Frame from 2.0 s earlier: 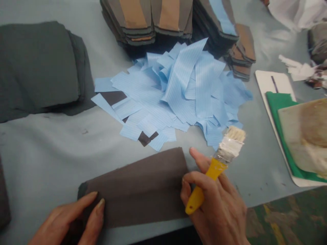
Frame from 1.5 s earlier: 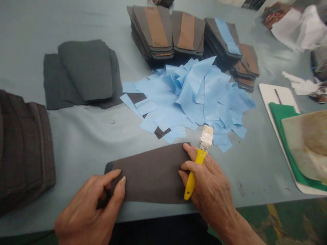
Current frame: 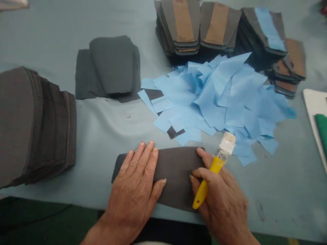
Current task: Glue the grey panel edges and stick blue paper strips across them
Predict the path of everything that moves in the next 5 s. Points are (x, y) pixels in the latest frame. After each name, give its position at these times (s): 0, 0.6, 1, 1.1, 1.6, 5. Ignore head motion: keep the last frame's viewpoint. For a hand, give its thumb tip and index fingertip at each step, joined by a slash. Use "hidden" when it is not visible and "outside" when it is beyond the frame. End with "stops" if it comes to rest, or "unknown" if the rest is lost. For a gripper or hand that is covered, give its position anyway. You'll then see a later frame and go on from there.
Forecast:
yellow-handled glue brush: (215, 169) (182, 165) (209, 165) (212, 165) (213, 165) hidden
left hand: (161, 177)/(158, 150) (158, 175)/(158, 151) (160, 174)/(157, 150) (159, 174)/(158, 150) (140, 179)/(129, 147) (190, 181)/(185, 154)
right hand: (193, 174)/(193, 178) (168, 173)/(161, 172) (188, 173)/(187, 171) (190, 174)/(190, 170) (192, 173)/(193, 168) unknown

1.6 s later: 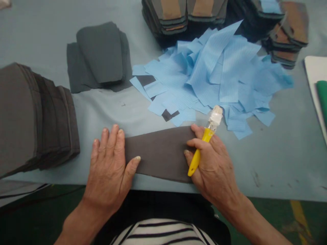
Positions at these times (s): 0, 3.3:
left hand: (139, 158)/(126, 131) (186, 156)/(179, 132)

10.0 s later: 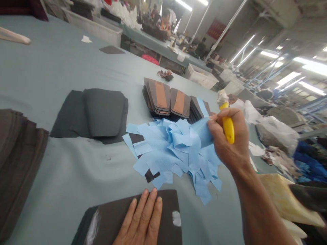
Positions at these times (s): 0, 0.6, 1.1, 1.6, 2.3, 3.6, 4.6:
yellow-handled glue brush: (226, 116) (203, 202) (181, 223) (155, 236) (135, 243) (126, 212) (125, 209)
blue striped paper strip: (202, 133) (166, 241) outside outside outside (120, 238) (117, 240)
right hand: (207, 121)/(216, 119) (174, 206)/(185, 212) (159, 232)/(168, 235) outside outside (109, 226)/(116, 225) (109, 224)/(115, 223)

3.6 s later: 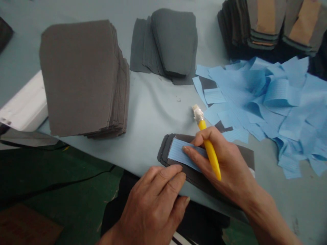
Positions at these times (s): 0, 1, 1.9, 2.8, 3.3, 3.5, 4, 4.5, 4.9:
yellow-handled glue brush: (207, 142) (204, 140) (210, 142) (300, 171) outside outside (296, 172) (296, 172) outside
blue striped paper strip: (202, 158) (201, 157) (201, 161) (204, 158) (209, 161) (212, 158) (200, 157) (198, 157) (205, 159)
left hand: (182, 191)/(186, 176) (174, 175)/(185, 167) (175, 156)/(183, 150) (176, 155)/(180, 147) (173, 154)/(179, 144) (177, 156)/(181, 146) (171, 156)/(185, 146) (169, 155)/(181, 146) (173, 154)/(182, 148)
right hand: (188, 147)/(197, 148) (186, 146)/(194, 146) (192, 149)/(196, 147) (261, 169)/(281, 174) (300, 175)/outside (307, 172)/outside (269, 169)/(273, 178) (263, 167)/(268, 176) (270, 167)/(286, 177)

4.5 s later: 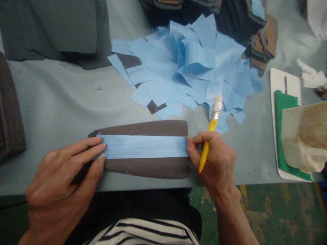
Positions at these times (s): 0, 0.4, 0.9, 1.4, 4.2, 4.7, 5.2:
yellow-handled glue brush: (211, 133) (230, 134) (197, 131) (179, 142) hidden (239, 146) (254, 152)
blue striped paper strip: (145, 146) (147, 147) (141, 148) (134, 151) (145, 150) stops
dark grey fabric panel: (66, 17) (66, 17) (66, 17) (66, 17) outside (84, 14) (160, 166)
left hand: (102, 158)/(106, 145) (101, 156)/(107, 148) (100, 156)/(105, 149) (98, 158)/(103, 150) outside unknown
right hand: (192, 137)/(193, 145) (190, 137)/(197, 142) (183, 141)/(179, 145) (148, 150)/(154, 151) unknown

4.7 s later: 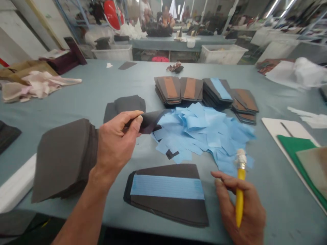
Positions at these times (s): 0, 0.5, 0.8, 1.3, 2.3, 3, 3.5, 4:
yellow-handled glue brush: (241, 187) (246, 190) (229, 192) (297, 171) (216, 183) (216, 176) (180, 165) (138, 152)
dark grey fabric panel: (147, 122) (177, 187) (173, 198) (179, 171) (172, 195) (173, 195) (177, 189) (177, 189)
left hand: (142, 118)/(145, 115) (149, 158)/(157, 167) unknown
right hand: (218, 181)/(224, 185) (229, 178)/(226, 185) (214, 186)/(214, 188) (231, 155)/(255, 157) (195, 182)/(206, 190) (193, 177)/(203, 182) unknown

